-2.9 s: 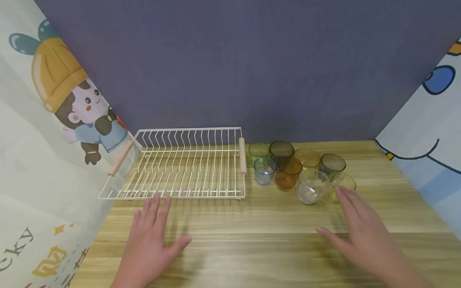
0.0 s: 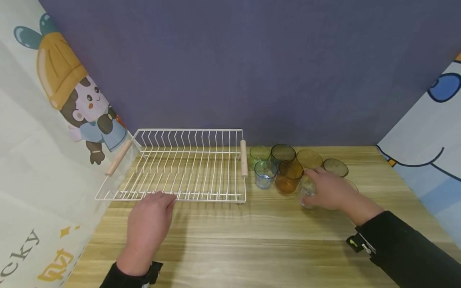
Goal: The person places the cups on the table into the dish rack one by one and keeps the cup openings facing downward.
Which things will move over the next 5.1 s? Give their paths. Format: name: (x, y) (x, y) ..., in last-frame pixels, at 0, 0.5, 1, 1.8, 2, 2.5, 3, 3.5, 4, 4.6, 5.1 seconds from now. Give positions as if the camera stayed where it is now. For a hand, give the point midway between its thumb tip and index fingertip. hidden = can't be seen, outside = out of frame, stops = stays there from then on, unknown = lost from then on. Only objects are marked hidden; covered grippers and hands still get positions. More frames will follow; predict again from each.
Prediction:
clear glass cup: (310, 192) (312, 192) (318, 193) (300, 195) (293, 199) (276, 196) (276, 197) (275, 197) (248, 181) (179, 133) (159, 144)
left hand: (175, 203) (175, 203) (174, 203) (225, 195) (243, 198) (272, 193) (281, 201) (279, 200) (252, 180) (182, 128) (165, 141)
right hand: (306, 187) (310, 186) (326, 183) (309, 187) (301, 191) (283, 190) (281, 191) (281, 192) (284, 200) (285, 207) (292, 215)

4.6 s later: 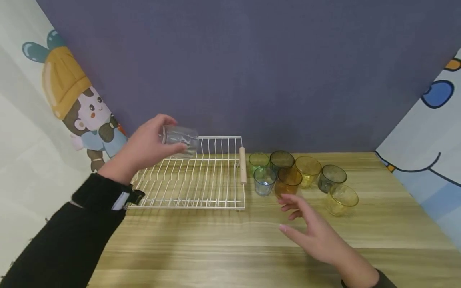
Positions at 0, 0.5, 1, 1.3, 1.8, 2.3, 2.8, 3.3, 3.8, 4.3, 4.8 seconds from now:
clear glass cup: (179, 141) (159, 151) (159, 154) (157, 153) (155, 154) (154, 154) (154, 155) (150, 155) (145, 155) stops
left hand: (182, 136) (165, 148) (163, 153) (160, 153) (159, 155) (158, 156) (156, 155) (179, 139) (204, 172) (210, 181) (214, 188)
right hand: (283, 213) (290, 220) (289, 220) (288, 219) (291, 222) (288, 224) (288, 223) (290, 218) (310, 205) (339, 193) (336, 196)

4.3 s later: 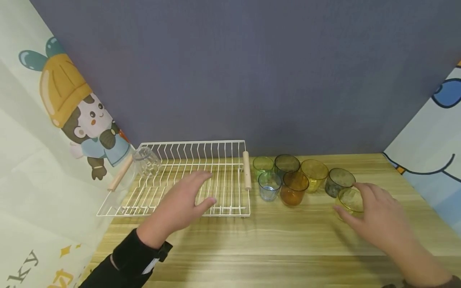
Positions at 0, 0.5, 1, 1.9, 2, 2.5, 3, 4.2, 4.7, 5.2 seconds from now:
small pale yellow glass cup: (351, 204) (349, 204) (346, 204) (341, 212) (340, 212) (329, 209) (319, 201) (278, 199) (278, 200) (274, 200)
left hand: (215, 188) (220, 195) (222, 200) (223, 203) (224, 203) (227, 199) (229, 197) (292, 197) (291, 199) (287, 199)
right hand: (350, 198) (347, 201) (341, 200) (336, 201) (337, 200) (331, 197) (323, 187) (290, 180) (289, 183) (285, 183)

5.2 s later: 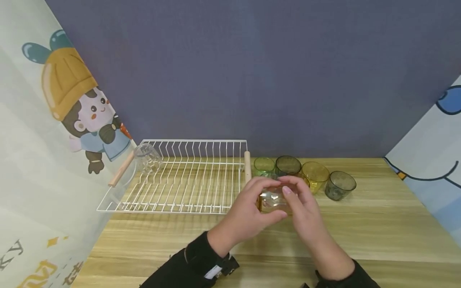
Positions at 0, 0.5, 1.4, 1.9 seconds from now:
small pale yellow glass cup: (274, 200) (261, 191) (196, 132) (178, 151)
left hand: (287, 200) (270, 190) (201, 128) (182, 149)
right hand: (285, 184) (286, 198) (282, 204) (295, 189)

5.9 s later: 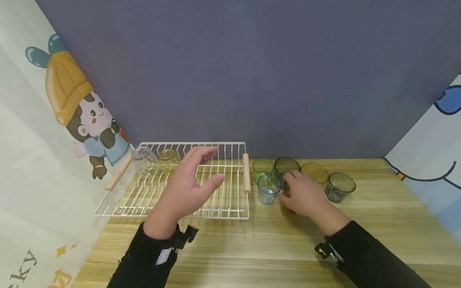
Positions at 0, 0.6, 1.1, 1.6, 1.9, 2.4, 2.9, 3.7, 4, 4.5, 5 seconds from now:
tall amber glass cup: (288, 193) (287, 199) (289, 192) (283, 188) (275, 193) (264, 195) (267, 196) (255, 185) (223, 150) (211, 148) (205, 154)
left hand: (223, 163) (227, 174) (231, 175) (243, 175) (254, 181) (268, 192) (274, 198) (258, 184) (228, 148) (216, 146) (212, 150)
right hand: (285, 191) (283, 190) (295, 177) (296, 174) (287, 178) (276, 182) (279, 183) (280, 180) (283, 178) (271, 178) (267, 183)

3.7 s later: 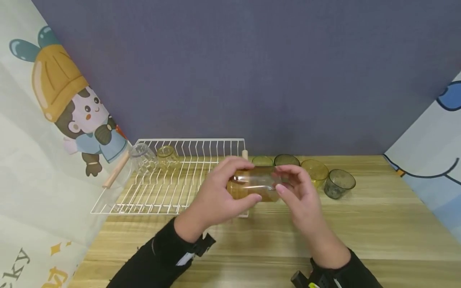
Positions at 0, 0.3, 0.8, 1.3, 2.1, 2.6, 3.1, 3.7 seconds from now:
tall amber glass cup: (256, 184) (223, 147) (210, 145) (204, 151) (199, 156) (198, 156) stops
left hand: (259, 183) (228, 146) (215, 143) (211, 147) (204, 155) (204, 156) (210, 138) (215, 140)
right hand: (281, 178) (285, 176) (272, 176) (268, 181) (266, 177) (263, 176) stops

